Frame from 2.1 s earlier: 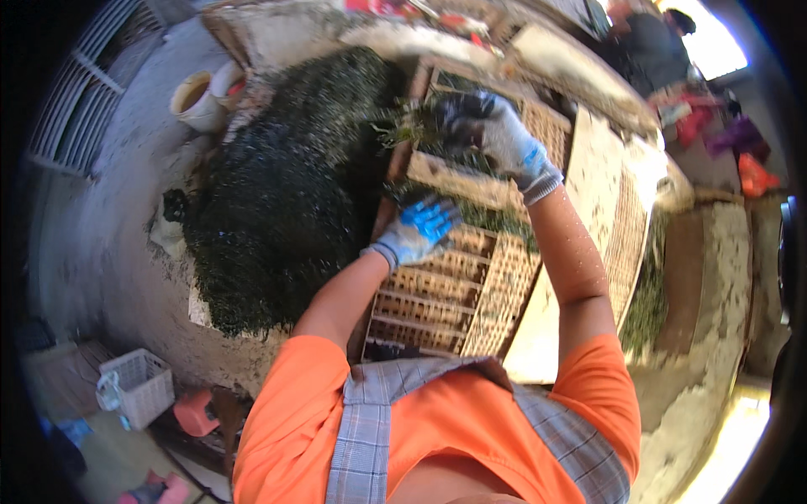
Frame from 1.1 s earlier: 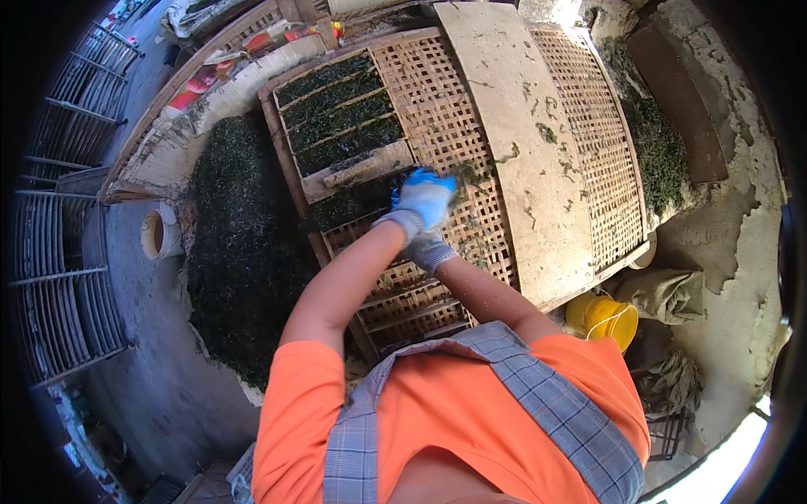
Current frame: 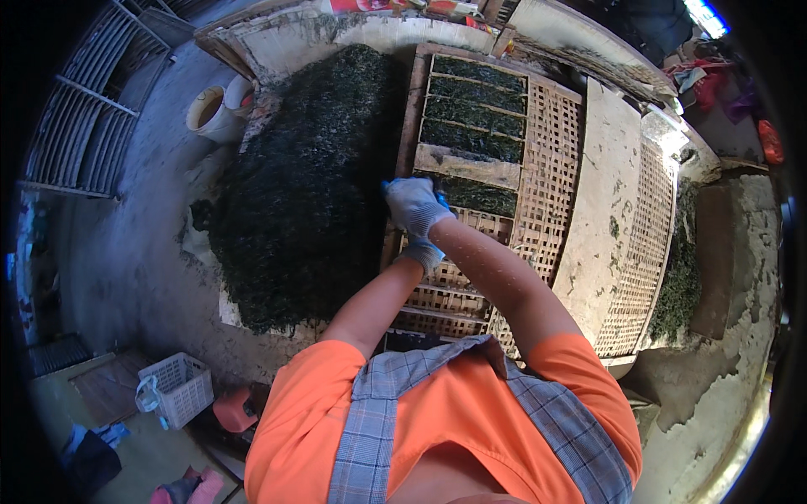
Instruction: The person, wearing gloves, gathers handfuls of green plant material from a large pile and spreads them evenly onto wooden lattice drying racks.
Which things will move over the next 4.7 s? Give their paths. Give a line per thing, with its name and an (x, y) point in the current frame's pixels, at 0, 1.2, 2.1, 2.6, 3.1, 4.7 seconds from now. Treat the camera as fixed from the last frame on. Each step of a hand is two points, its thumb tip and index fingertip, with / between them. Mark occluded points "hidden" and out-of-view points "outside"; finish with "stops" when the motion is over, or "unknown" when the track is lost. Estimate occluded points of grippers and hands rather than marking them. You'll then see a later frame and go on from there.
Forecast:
flat wooden press block: (468, 166) (463, 197) (474, 199) stops
bunch of green seaweed strands: hidden hidden (355, 198) (293, 213) (284, 139) (173, 116)
left hand: (438, 209)/(443, 203) (437, 192)/(431, 175) (343, 329)/(339, 311) (272, 260)/(279, 248) (296, 195)/(326, 180) (99, 102)/(127, 73)
right hand: (414, 201)/(411, 189) (485, 205)/(480, 190) (359, 219)/(361, 196) (315, 184)/(316, 162) (262, 67)/(274, 62) (249, 188)/(249, 169)

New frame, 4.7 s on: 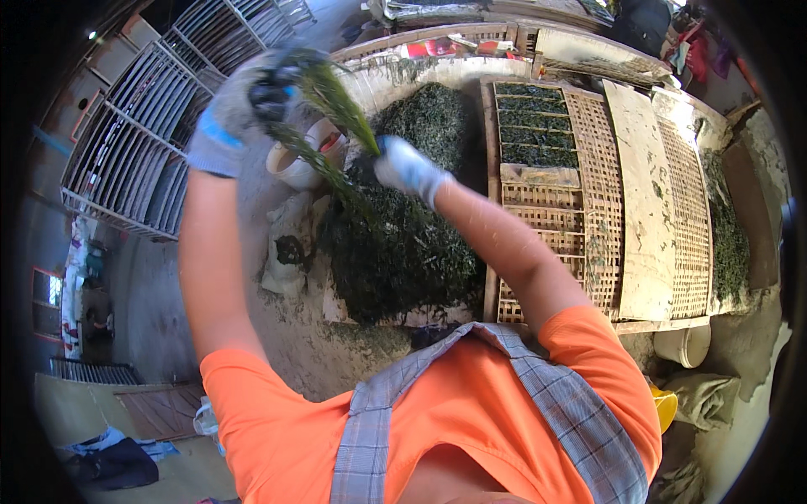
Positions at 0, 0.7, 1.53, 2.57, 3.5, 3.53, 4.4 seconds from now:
bunch of green seaweed strands: (315, 101) (392, 169) (366, 186) (572, 208) (532, 202) (530, 209) (535, 222)
left hand: (267, 62)/(290, 52) (374, 145)/(387, 139) (323, 160)/(339, 165) (520, 218)/(516, 218) (502, 193)/(500, 184) (492, 179)/(490, 173) (420, 146)/(412, 134)
right hand: (368, 176)/(364, 162) (406, 195)/(389, 171) (434, 211)/(425, 203) (615, 203)/(614, 204) (547, 205)/(552, 205) (547, 205)/(553, 207) (547, 225)/(554, 217)

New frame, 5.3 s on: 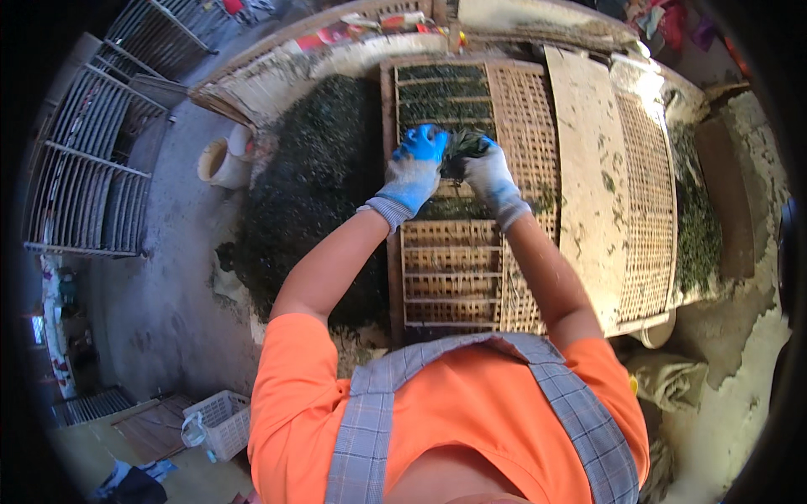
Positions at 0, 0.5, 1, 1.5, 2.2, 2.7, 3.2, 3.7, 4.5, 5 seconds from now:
bunch of green seaweed strands: (451, 208) (448, 209) (420, 208) (446, 208) (461, 205) (424, 208) (456, 211) (435, 204) (446, 208) (455, 206)
small clump of green seaweed: (459, 146) (449, 204) hidden hidden hidden hidden hidden hidden hidden hidden
left hand: (425, 164)/(435, 138) (438, 224)/(429, 192) (459, 212)/(457, 197) (299, 176)/(292, 169) (453, 210)/(458, 191) (379, 237)/(374, 230) (453, 235)/(442, 224) (442, 231)/(434, 215) (435, 229)/(432, 205) (437, 195)/(439, 176)
right hand: (449, 164)/(444, 150) (486, 228)/(471, 210) (486, 194)/(485, 179) (469, 223)/(467, 202) (452, 249)/(465, 224) (432, 206)/(430, 206) (398, 225)/(399, 216) (441, 203)/(431, 187) (484, 197)/(482, 201) (547, 220)/(543, 212)

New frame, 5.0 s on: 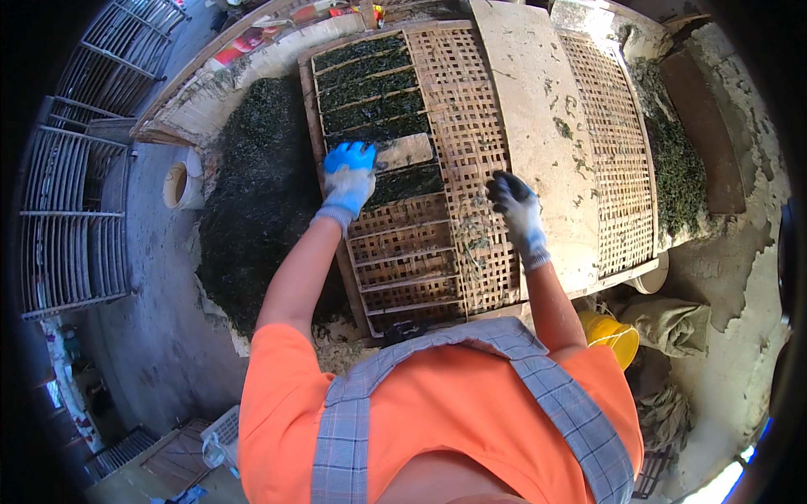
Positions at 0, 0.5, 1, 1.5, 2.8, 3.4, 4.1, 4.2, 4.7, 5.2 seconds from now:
flat wooden press block: (385, 155) (380, 194) (343, 226) stops
bunch of green seaweed strands: hidden hidden (297, 244) (182, 252) (54, 254) (177, 216) (167, 277) (148, 277) (179, 272) (185, 266)
left hand: (375, 176)/(376, 155) (378, 200)/(374, 180) (303, 374)/(300, 371) (202, 291)/(182, 263) unknown
right hand: (497, 181)/(493, 173) (379, 212)/(376, 199) (309, 263)/(301, 246) (177, 234)/(186, 225) (312, 287)/(313, 280) (133, 222)/(135, 223) (173, 268)/(167, 231) (176, 268)/(172, 246) (214, 233)/(220, 230) (281, 286)/(282, 275)

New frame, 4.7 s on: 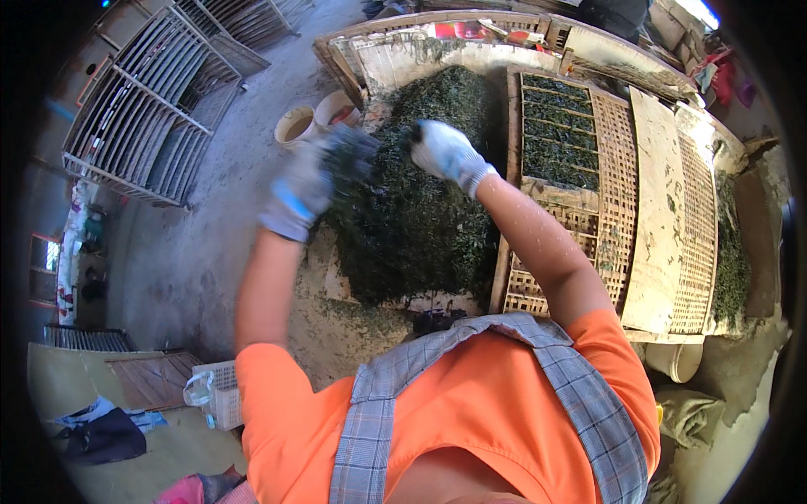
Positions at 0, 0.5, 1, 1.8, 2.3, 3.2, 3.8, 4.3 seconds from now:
bunch of green seaweed strands: (359, 164) (357, 167) (332, 173) (305, 131) (561, 224) (546, 221) (558, 222) (553, 224)
left hand: (320, 134)/(344, 130) (308, 92)/(318, 87) (302, 105)/(309, 99) (267, 117)/(275, 100) (575, 199)/(580, 209) (506, 219)/(489, 195) (511, 212)/(490, 188) (464, 237)/(464, 229)
right hand: (407, 154)/(408, 156) (429, 239)/(428, 232) (388, 219)/(386, 219) (446, 242)/(446, 240) (568, 181)/(534, 177) (581, 234)/(584, 229) (633, 227)/(629, 227) (637, 218)/(631, 223)

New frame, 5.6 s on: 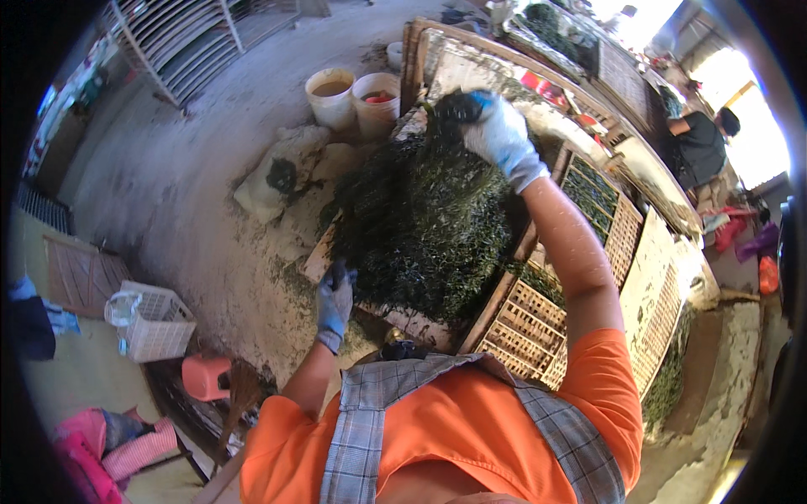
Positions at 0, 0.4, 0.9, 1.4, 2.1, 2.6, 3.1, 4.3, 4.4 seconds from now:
bunch of green seaweed strands: (448, 132) (521, 64) (439, 181) (437, 71) outside (532, 270) (531, 275) (529, 304) (529, 304)
left hand: (342, 267)/(345, 261) (397, 54)/(418, 39) (423, 177)/(442, 189) (447, 6)/(469, 20) unknown
right hand: (449, 117)/(450, 106) outside (456, 165)/(458, 138) (429, 167)/(423, 137) (429, 261)/(435, 251) (584, 250)/(566, 228) (568, 288)/(565, 280) (532, 315)/(542, 309) (532, 316)/(542, 309)

